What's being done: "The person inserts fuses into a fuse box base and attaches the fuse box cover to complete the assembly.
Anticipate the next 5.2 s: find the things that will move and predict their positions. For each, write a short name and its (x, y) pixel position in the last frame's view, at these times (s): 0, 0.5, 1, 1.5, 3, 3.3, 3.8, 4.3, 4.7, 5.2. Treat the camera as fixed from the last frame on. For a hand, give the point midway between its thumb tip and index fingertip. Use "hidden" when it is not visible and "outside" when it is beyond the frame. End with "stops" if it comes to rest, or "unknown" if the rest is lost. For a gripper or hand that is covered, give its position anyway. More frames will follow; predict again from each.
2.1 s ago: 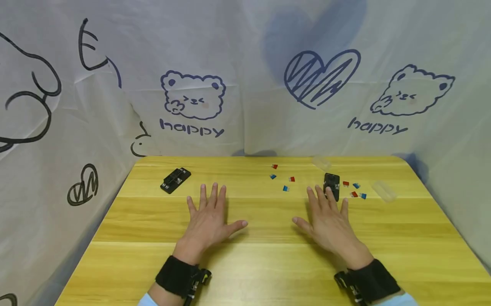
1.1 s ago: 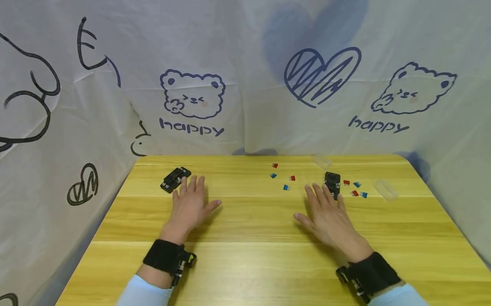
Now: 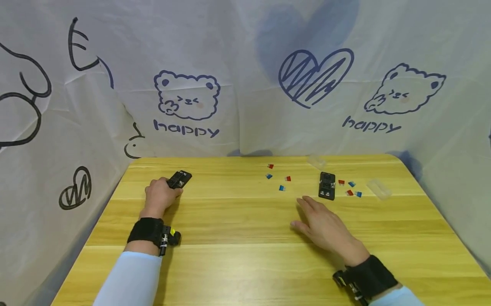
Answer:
black fuse box base: (176, 182) (206, 193) (244, 215) (266, 227) stops
blue blade fuse: (282, 188) (282, 188) (282, 188) (282, 188) (282, 188) (282, 188) (282, 186) (281, 184) (271, 196) (262, 210)
left hand: (178, 184) (203, 195) (238, 214) (259, 222) stops
right hand: (291, 207) (289, 211) (285, 212) (276, 220) (281, 203) (281, 186) (277, 186) (276, 186) (268, 194) (261, 206)

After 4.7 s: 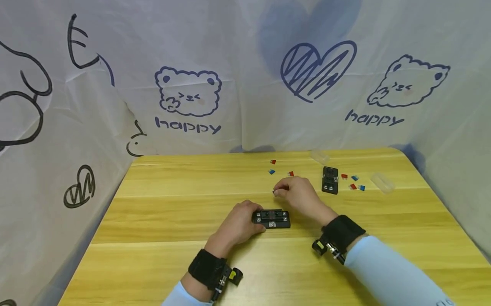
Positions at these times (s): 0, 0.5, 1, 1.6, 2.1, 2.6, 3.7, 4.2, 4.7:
blue blade fuse: (275, 191) (266, 205) (264, 209) hidden hidden hidden hidden hidden hidden
right hand: (271, 189) (264, 202) (263, 205) stops

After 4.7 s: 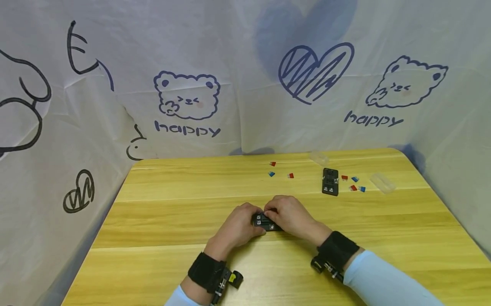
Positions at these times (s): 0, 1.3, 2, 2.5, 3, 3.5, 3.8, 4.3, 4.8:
blue blade fuse: (272, 174) (272, 174) (272, 174) (271, 174) (271, 175) (273, 176) (274, 187) (271, 206) (267, 216)
right hand: (262, 209) (274, 183) (272, 177) (269, 176) (270, 176) (271, 176) (272, 184) (270, 204) (264, 213)

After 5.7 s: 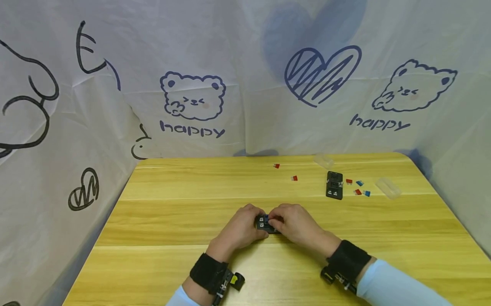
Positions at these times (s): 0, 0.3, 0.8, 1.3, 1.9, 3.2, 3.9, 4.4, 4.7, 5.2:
right hand: (266, 218) (266, 216) (266, 217) (266, 218) (266, 218) (278, 195) (290, 173) stops

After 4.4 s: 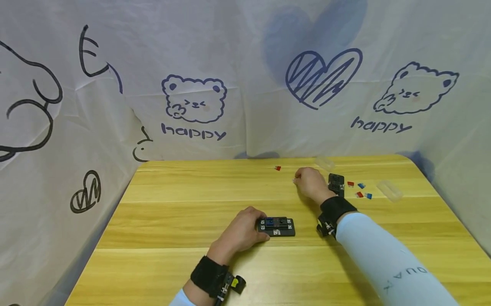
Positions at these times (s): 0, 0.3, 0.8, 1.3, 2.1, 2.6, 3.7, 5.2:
red blade fuse: (298, 177) (298, 178) (298, 179) (293, 183) (281, 206) (282, 214) (282, 218) hidden
right hand: (290, 177) (291, 179) (292, 179) (289, 183) (278, 205) (279, 211) (278, 213) unknown

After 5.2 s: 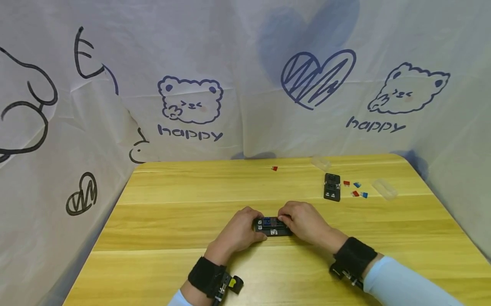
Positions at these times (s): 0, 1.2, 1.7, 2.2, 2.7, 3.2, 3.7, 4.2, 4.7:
red blade fuse: (275, 168) (275, 168) (275, 168) (275, 168) (275, 169) (282, 176) (282, 181) (282, 185) (284, 195)

